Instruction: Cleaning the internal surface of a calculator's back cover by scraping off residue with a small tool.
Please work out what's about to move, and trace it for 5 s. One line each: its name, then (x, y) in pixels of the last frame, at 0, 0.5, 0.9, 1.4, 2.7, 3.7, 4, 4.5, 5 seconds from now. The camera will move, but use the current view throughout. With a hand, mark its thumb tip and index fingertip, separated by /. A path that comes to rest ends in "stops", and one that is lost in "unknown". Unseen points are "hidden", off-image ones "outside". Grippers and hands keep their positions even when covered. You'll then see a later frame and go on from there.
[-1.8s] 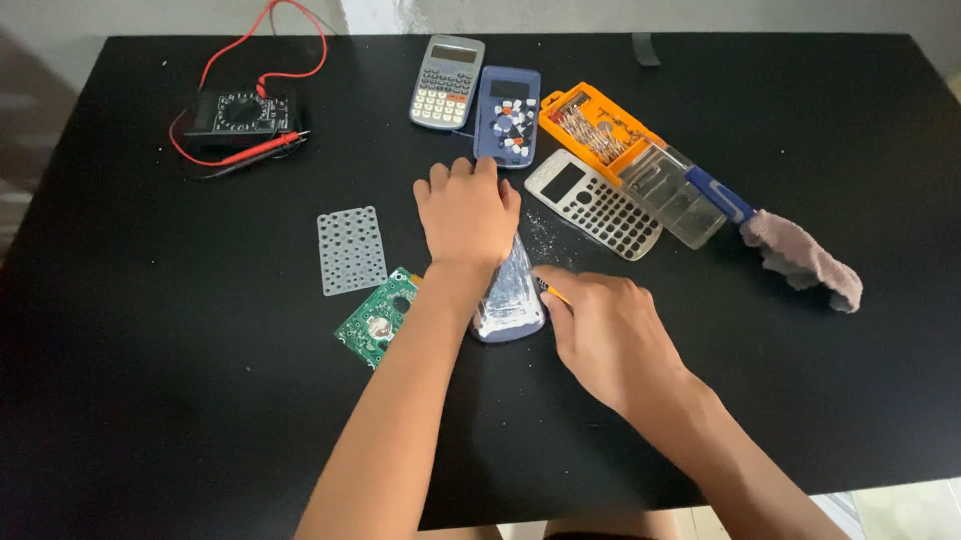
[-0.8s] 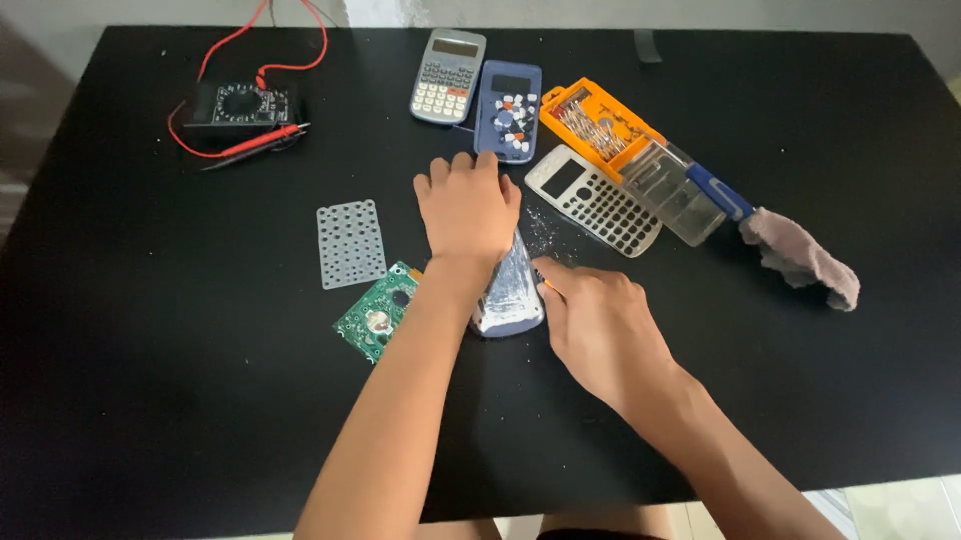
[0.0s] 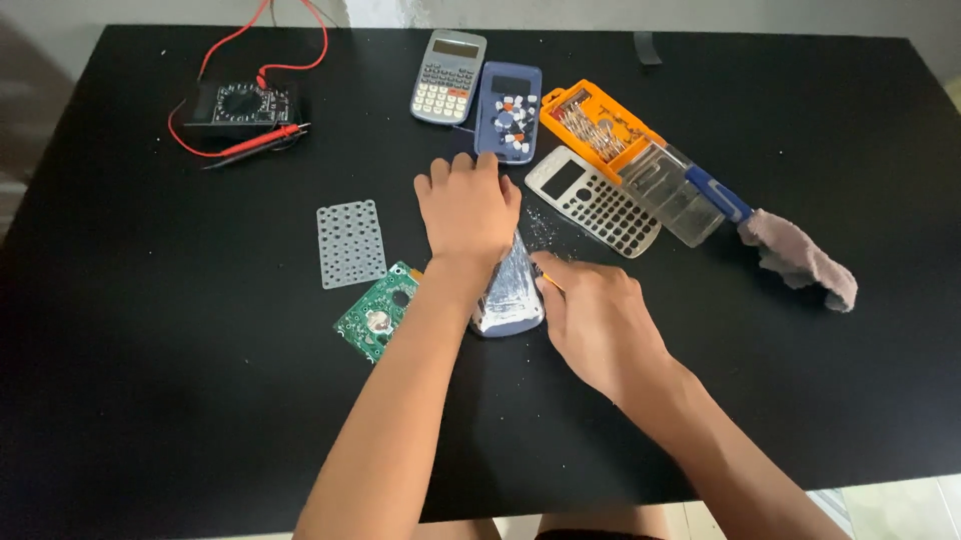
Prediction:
small orange-handled screwdriver: (554, 283) (562, 284) (566, 288) (568, 285) (557, 266) (555, 257) stops
left hand: (502, 179)/(489, 186) (503, 180)/(491, 187) (503, 180)/(490, 187) (502, 177)/(491, 186) (495, 175)/(485, 189) (476, 155)/(481, 183) stops
right hand: (554, 280)/(536, 282) (554, 282)/(532, 264) (555, 283)/(534, 279) (558, 287)/(535, 274) (546, 261)/(533, 248) (540, 247)/(522, 238) (540, 246)/(522, 238) (531, 246)/(523, 240) (537, 248)/(521, 246)

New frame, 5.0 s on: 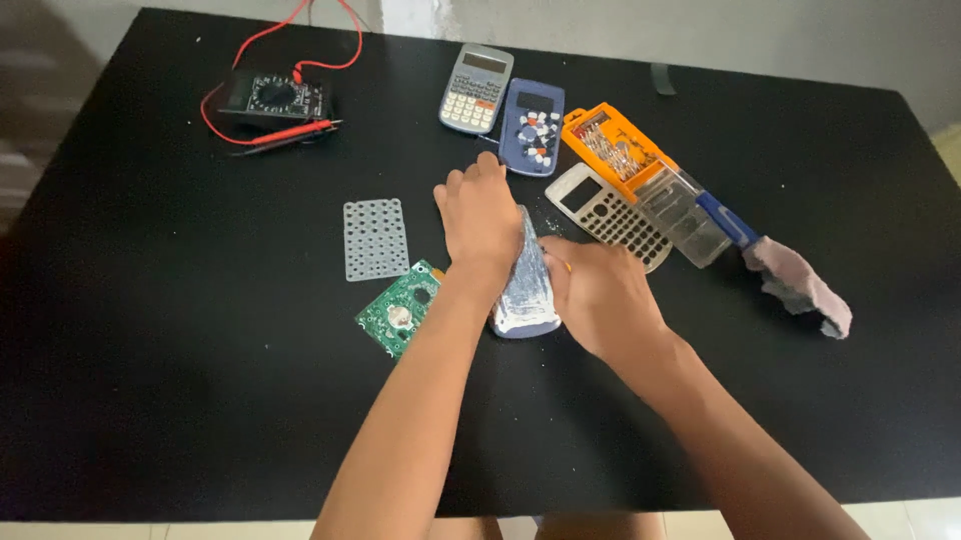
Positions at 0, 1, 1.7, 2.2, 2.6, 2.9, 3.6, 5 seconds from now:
small orange-handled screwdriver: (568, 267) (571, 265) (571, 261) (606, 302) (606, 340) (606, 341) (603, 339) (582, 322)
left hand: (498, 170)/(496, 186) (498, 171)/(497, 188) (497, 170)/(497, 187) (518, 170)/(499, 191) (527, 188)/(503, 202) (519, 187)/(503, 202) (520, 186)/(505, 203) (520, 185)/(506, 195)
right hand: (553, 256)/(536, 253) (554, 253)/(544, 247) (555, 245)/(546, 232) (582, 295)/(569, 270) (587, 327)/(569, 308) (585, 331)/(571, 307) (583, 326)/(565, 306) (570, 316)/(578, 342)

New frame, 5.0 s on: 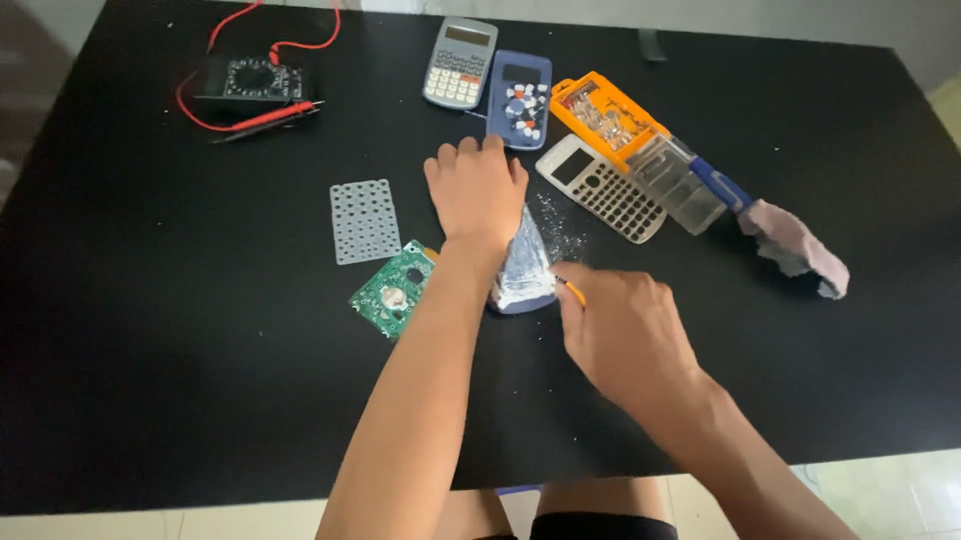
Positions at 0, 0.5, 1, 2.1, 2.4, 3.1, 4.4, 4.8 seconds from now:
blue calculator back cover with white residue: (520, 252) (519, 251) (519, 253) (516, 253) (508, 255) (529, 247) (522, 230) (538, 268)
small orange-handled screwdriver: (575, 293) (573, 287) (568, 283) (600, 304) (644, 303) (658, 258) (635, 158) (603, 192)
left hand: (509, 158)/(496, 169) (509, 160)/(494, 165) (510, 159)/(495, 166) (513, 159)/(496, 170) (519, 147)/(493, 175) (421, 177)/(437, 234) (537, 156)/(547, 136) (531, 158)/(528, 193)
right hand: (563, 287)/(573, 313) (564, 278)/(561, 296) (557, 272)/(559, 306) (577, 288)/(558, 272) (624, 286)/(604, 264) (620, 252)/(627, 272) (604, 140)/(581, 169) (560, 208)/(555, 186)

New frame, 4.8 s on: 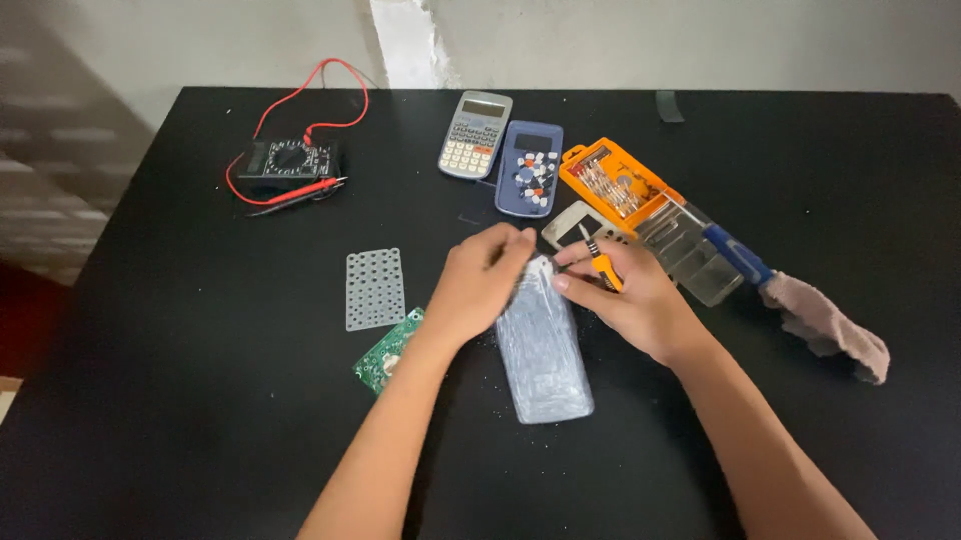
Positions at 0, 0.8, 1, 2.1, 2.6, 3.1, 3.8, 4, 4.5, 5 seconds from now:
small orange-handled screwdriver: (602, 266) (605, 344) (597, 348) (601, 336) (604, 333) (599, 327) stops
right hand: (558, 282)/(556, 257) (584, 330)/(568, 310) (579, 339)/(563, 319) (579, 323)/(561, 312) (581, 321)/(566, 310) (583, 318)/(565, 307) stops

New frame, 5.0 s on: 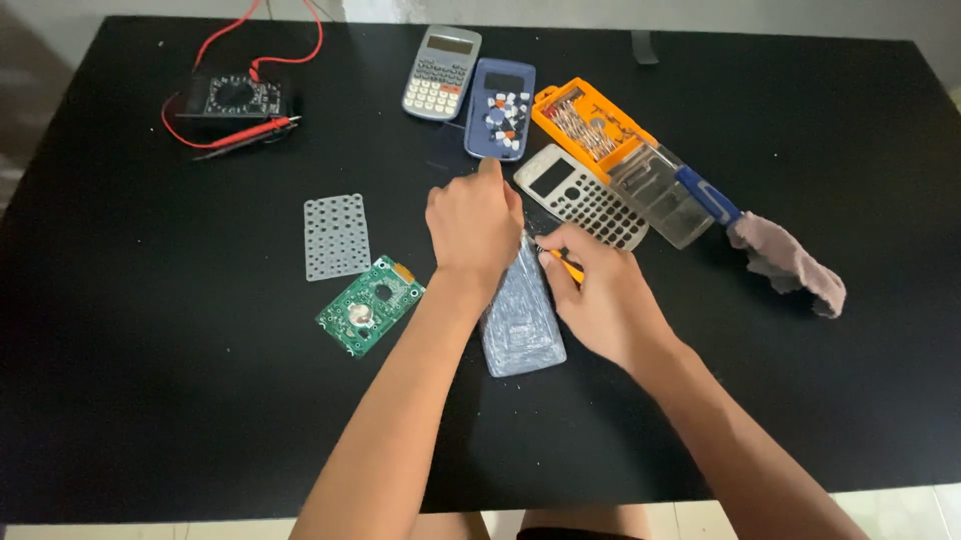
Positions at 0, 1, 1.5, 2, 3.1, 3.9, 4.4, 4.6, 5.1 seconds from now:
small orange-handled screwdriver: (571, 268) (549, 269) (552, 272) (552, 267) (552, 270) (548, 261) (552, 263) (552, 266) (548, 259)
left hand: (501, 189)/(496, 196) (504, 189)/(499, 193) (503, 186)/(499, 193) (505, 186)/(501, 194) (509, 190)/(502, 192) (505, 164)/(490, 178) (509, 168)/(491, 179) stops
right hand: (550, 259)/(535, 246) (545, 270)/(533, 262) (545, 277)/(536, 263) (550, 270)/(539, 257) (542, 272)/(538, 270) stops

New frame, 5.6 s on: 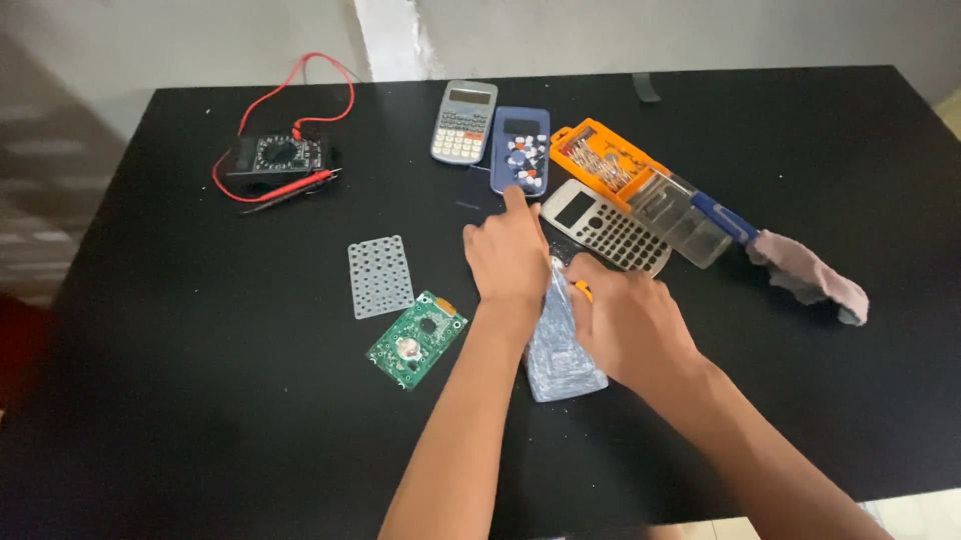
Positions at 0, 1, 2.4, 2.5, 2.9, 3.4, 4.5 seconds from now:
small orange-handled screwdriver: (584, 291) (577, 284) (595, 300) (598, 305) (597, 298) (603, 302) (594, 298)
right hand: (571, 294)/(563, 289) (573, 288)/(575, 294) (585, 293)/(573, 288) (587, 302)/(574, 297) (589, 286)/(574, 284) (590, 298)/(576, 291) (586, 295)/(574, 287)

